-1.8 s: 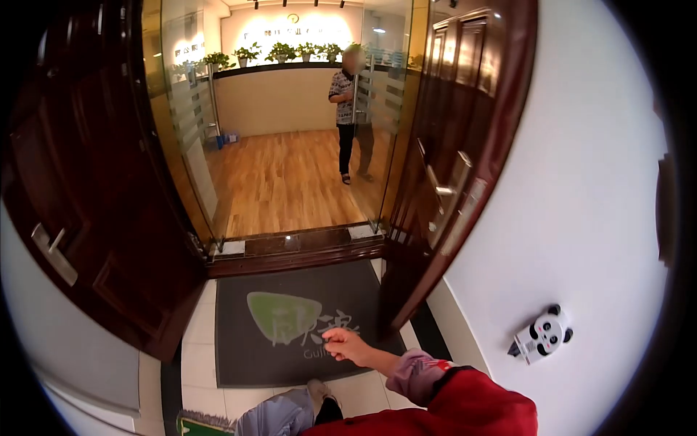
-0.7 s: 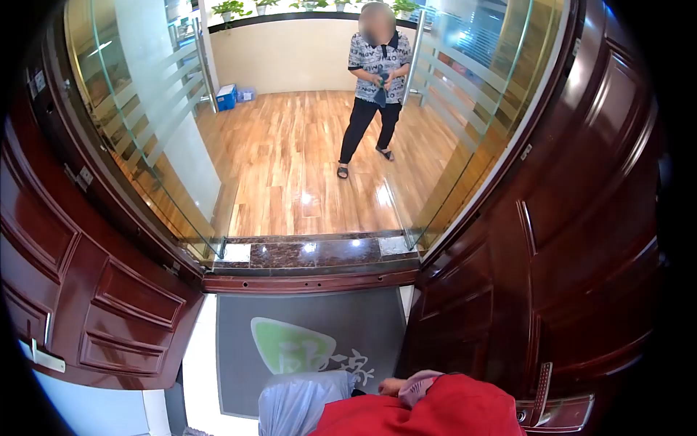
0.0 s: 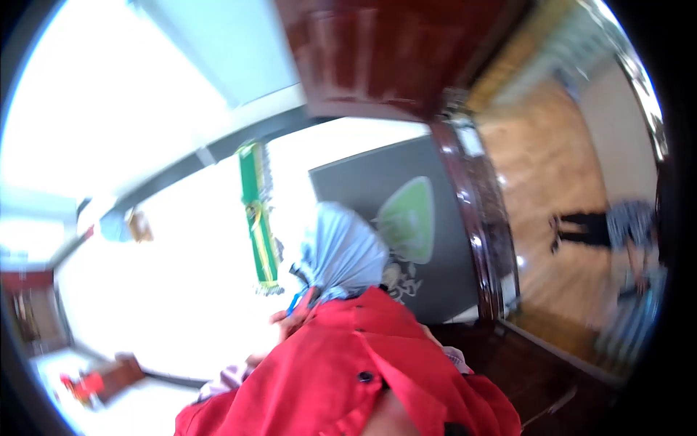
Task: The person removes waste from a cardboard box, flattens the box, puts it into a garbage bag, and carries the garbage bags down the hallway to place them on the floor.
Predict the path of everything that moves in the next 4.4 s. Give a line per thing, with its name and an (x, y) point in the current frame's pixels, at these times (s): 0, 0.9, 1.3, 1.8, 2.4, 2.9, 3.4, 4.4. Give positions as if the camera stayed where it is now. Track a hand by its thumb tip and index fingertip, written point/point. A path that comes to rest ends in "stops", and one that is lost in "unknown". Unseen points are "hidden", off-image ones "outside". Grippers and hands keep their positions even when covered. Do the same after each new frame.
blue-grey garbage bag with red drawstring: (342, 251) (181, 344) (129, 375) (98, 346) (76, 323) (70, 295) (73, 276) hidden
white garbage bag with blue drawstring: hidden hidden (136, 397) (100, 352) (80, 319) (77, 285) (81, 268) hidden
left hand: (298, 312)/(303, 313) (182, 393)/(186, 391) (141, 402)/(141, 398) (101, 378)/(102, 376) (78, 344)/(78, 345) (66, 317)/(67, 316) (68, 293)/(68, 291) (79, 265)/(81, 265)
right hand: (405, 336)/(405, 334) (336, 287)/(334, 284) (230, 307)/(232, 304) (154, 284)/(158, 282) (89, 270)/(93, 266) (75, 239)/(74, 231) (78, 244)/(82, 239) (77, 265)/(77, 263)

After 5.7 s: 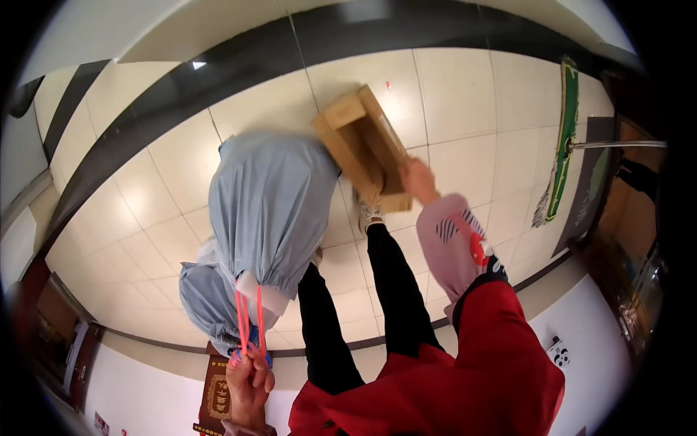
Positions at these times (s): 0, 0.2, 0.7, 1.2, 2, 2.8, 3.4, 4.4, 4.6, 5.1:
blue-grey garbage bag with red drawstring: (207, 302) (203, 315) (211, 322) (198, 352) (213, 307) (224, 314) stops
white garbage bag with blue drawstring: (216, 257) (224, 270) (252, 270) (239, 302) (271, 275) (284, 285) stops
blue-grey garbage bag with red drawstring and protruding white item: (270, 207) (274, 210) (272, 173) stops
brown cardboard box: (365, 149) (394, 195) (434, 282) (421, 345) (323, 419) outside outside (365, 380) (369, 336) (375, 311)
left hand: (242, 359)/(251, 354) (238, 364)/(248, 357) (225, 390)/(229, 381) outside (208, 374)/(200, 369) outside outside (354, 419)/(348, 408) (366, 366)/(359, 350) (372, 316)/(364, 299)
right hand: (404, 169)/(407, 158) (424, 214)/(422, 201) (454, 311)/(455, 297) (441, 375)/(443, 358) outside/(355, 429) outside outside (378, 369)/(378, 360) (382, 334)/(377, 331) (390, 313)/(392, 302)

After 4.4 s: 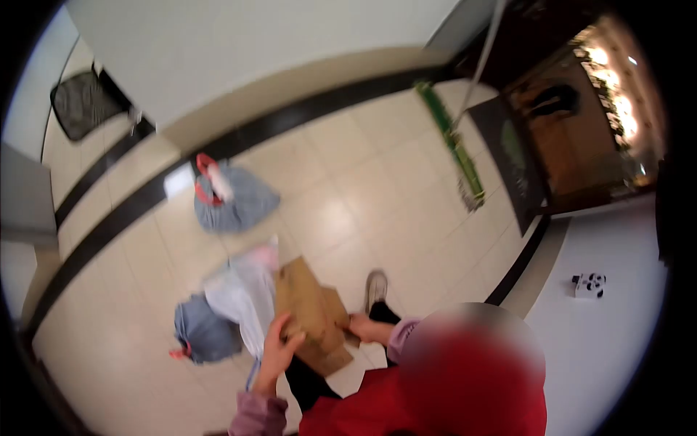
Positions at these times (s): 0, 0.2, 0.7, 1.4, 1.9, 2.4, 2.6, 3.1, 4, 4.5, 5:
brown cardboard box: (311, 313) (317, 297) (326, 294) (326, 295) (324, 294) (326, 294) (325, 294) (324, 294) (336, 292) stops
left hand: (301, 338)/(288, 317) (311, 302)/(300, 289) (323, 295)/(314, 286) (320, 297)/(317, 289) (317, 294)/(314, 286) (319, 294)/(317, 287) (319, 295)/(317, 287) (320, 296)/(317, 289) (322, 298)/(320, 290) (323, 300)/(320, 291) (333, 296)/(329, 288)
right hand: (335, 323)/(337, 322) (338, 309)/(337, 315) (342, 293)/(343, 289) (333, 291)/(334, 281) (330, 287)/(331, 280) (332, 287)/(333, 280) (330, 287)/(332, 281) (330, 294)/(330, 287) (334, 297)/(334, 284) (331, 293)/(332, 293) (341, 294)/(343, 292)

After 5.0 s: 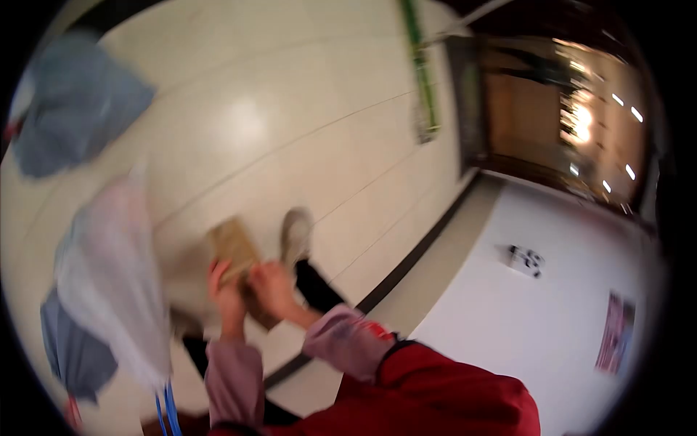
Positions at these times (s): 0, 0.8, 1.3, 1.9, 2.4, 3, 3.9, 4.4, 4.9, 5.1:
brown cardboard box: (242, 267) (243, 277) (246, 278) (251, 276) (254, 281) (303, 417) hidden hidden hidden hidden
left hand: (237, 278)/(229, 266) (242, 280)/(236, 269) (244, 279)/(240, 269) (251, 281)/(248, 269) (254, 281)/(251, 270) (265, 371)/(265, 361) unknown
right hand: (252, 280)/(255, 275) (261, 284)/(264, 277) (261, 287)/(264, 280) (271, 303)/(266, 305) (285, 289)/(270, 269) (313, 377)/(290, 378) unknown

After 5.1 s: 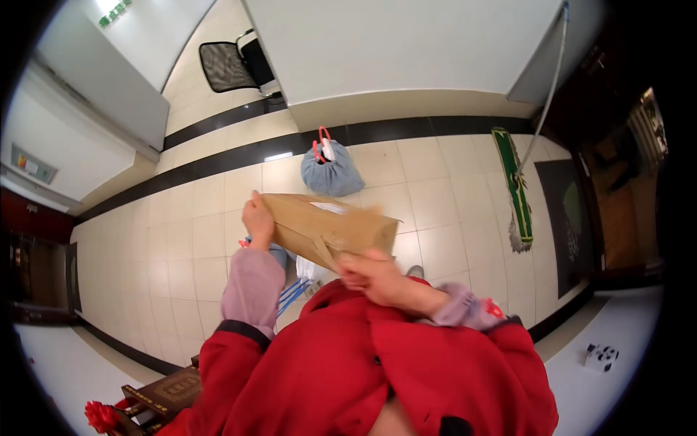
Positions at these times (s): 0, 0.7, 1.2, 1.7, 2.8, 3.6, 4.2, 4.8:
brown cardboard box: (325, 229) (330, 195) (352, 173) (359, 178) (377, 180) (390, 192) (379, 190) (392, 186)
left hand: (256, 192)/(262, 204) (276, 129)/(276, 142) (335, 105)/(329, 113) (321, 150)/(305, 129) (323, 168)/(321, 163) (329, 175)/(329, 171) (328, 192)/(329, 175) (328, 221)/(335, 202)
right hand: (347, 255)/(353, 269) (443, 203)/(448, 176) (391, 174)/(390, 141) (382, 153)/(384, 151) (396, 196)/(389, 185) (442, 198)/(453, 182) (447, 185)/(445, 186) (458, 173)/(453, 170)

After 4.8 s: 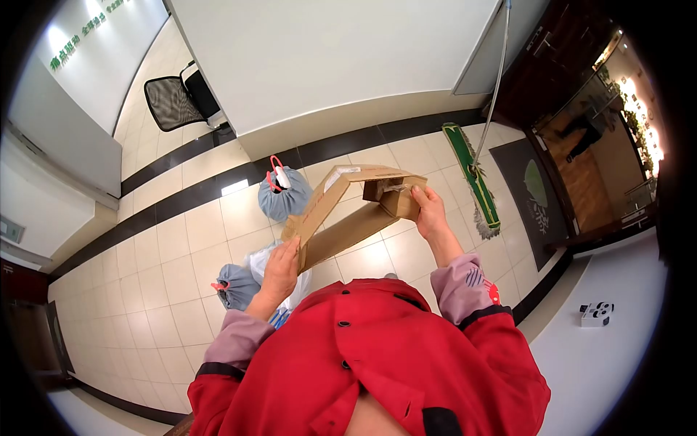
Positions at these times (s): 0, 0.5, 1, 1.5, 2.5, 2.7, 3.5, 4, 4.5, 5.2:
brown cardboard box: (351, 214) (351, 245) (349, 235) (324, 241) (382, 265) (387, 266) (396, 267) (388, 271) (379, 280) (362, 276)
left hand: (295, 259)/(298, 240) (300, 282)/(306, 267) (311, 266)/(308, 243) (374, 258)/(370, 239) (351, 270)/(356, 255) (346, 282)/(353, 267) (371, 282)/(375, 263) (374, 300)/(384, 281) (368, 291)/(373, 274) (367, 294)/(375, 279)
right hand: (415, 187)/(410, 184) (410, 220)/(411, 213) (396, 215)/(395, 215) (360, 231)/(365, 237) (423, 249)/(405, 248) (437, 264)/(415, 259) (432, 260)/(449, 248) (402, 306)/(395, 269) (400, 298)/(402, 286) (395, 290)/(399, 282)

